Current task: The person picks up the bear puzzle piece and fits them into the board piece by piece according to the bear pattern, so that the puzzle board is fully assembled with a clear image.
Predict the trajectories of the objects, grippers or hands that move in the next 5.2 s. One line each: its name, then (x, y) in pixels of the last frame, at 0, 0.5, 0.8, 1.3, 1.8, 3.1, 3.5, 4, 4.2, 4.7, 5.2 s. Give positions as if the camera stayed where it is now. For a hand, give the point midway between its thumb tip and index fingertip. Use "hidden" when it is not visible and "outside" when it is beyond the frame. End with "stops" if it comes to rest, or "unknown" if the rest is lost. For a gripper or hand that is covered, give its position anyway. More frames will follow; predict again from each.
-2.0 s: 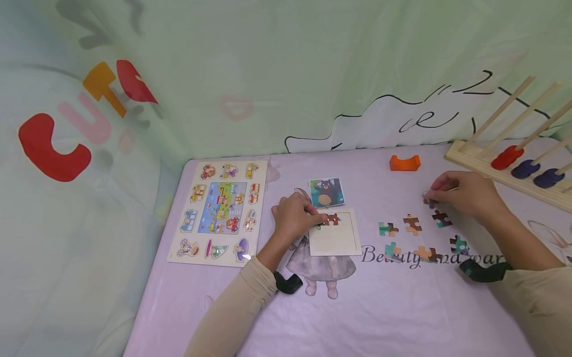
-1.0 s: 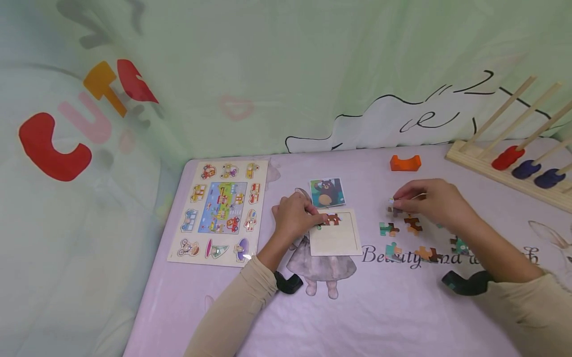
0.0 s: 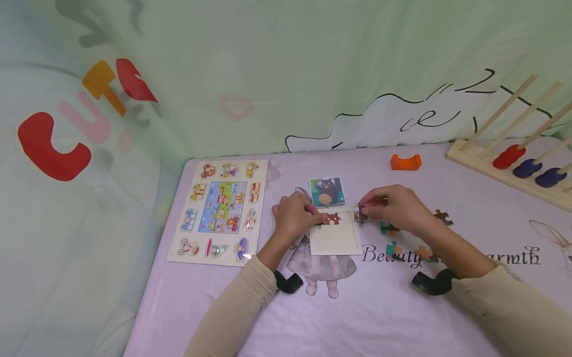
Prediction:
dark purple and brown corner puzzle piece: (360, 215) (350, 219) (346, 219) stops
right hand: (373, 209) (364, 212) (361, 214) stops

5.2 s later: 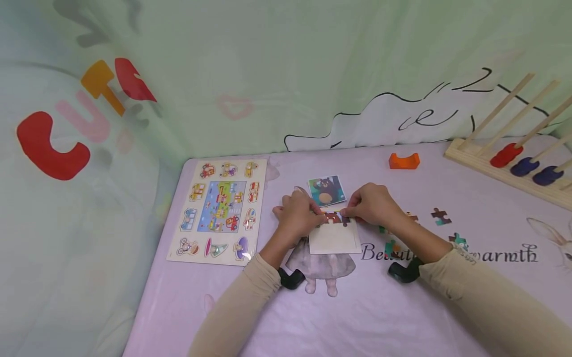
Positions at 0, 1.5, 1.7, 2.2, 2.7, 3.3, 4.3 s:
green and teal edge puzzle piece: hidden (387, 227) (387, 227) (387, 226) (385, 226) (382, 226) (341, 227)
left hand: (336, 219) (324, 218) stops
right hand: (359, 214) (394, 216) (399, 221) (402, 227) (401, 226) (399, 225) (358, 224)

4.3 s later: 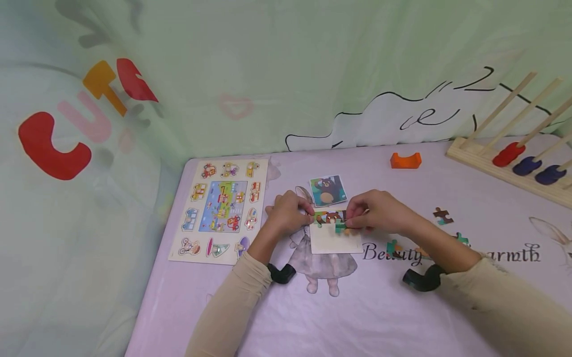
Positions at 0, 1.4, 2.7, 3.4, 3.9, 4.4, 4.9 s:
green and teal edge puzzle piece: (342, 227) (322, 230) stops
right hand: (360, 224) (339, 226) stops

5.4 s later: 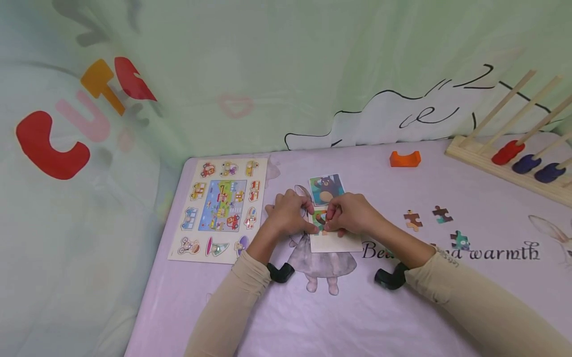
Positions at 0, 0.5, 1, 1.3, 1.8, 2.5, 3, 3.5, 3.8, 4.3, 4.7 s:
right hand: (340, 223) (340, 223) (344, 222) (351, 217) (375, 212) (408, 208) (418, 213) stops

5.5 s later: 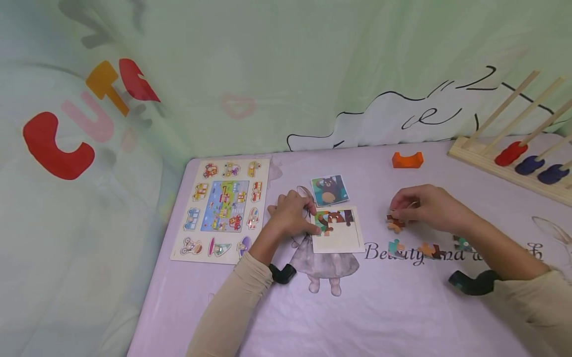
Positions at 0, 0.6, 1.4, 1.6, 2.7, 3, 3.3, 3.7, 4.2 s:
brown and orange bear torso puzzle piece: (395, 222) (371, 226) (345, 226) (342, 226) (335, 229) stops
right hand: (402, 214) (379, 217) (359, 219) (355, 220) (350, 222) (350, 222) (351, 222) (355, 220) (356, 219)

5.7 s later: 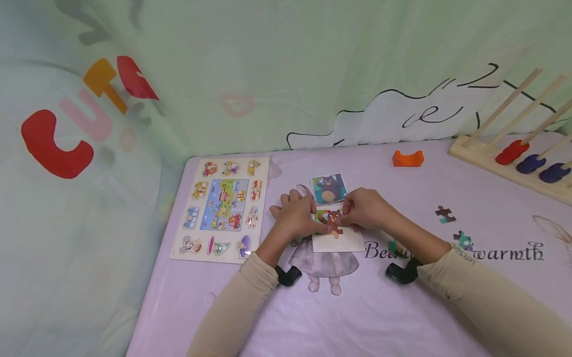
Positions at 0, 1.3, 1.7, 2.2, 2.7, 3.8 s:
right hand: (354, 221) (354, 221) (354, 221) (355, 220) (361, 219) (428, 206)

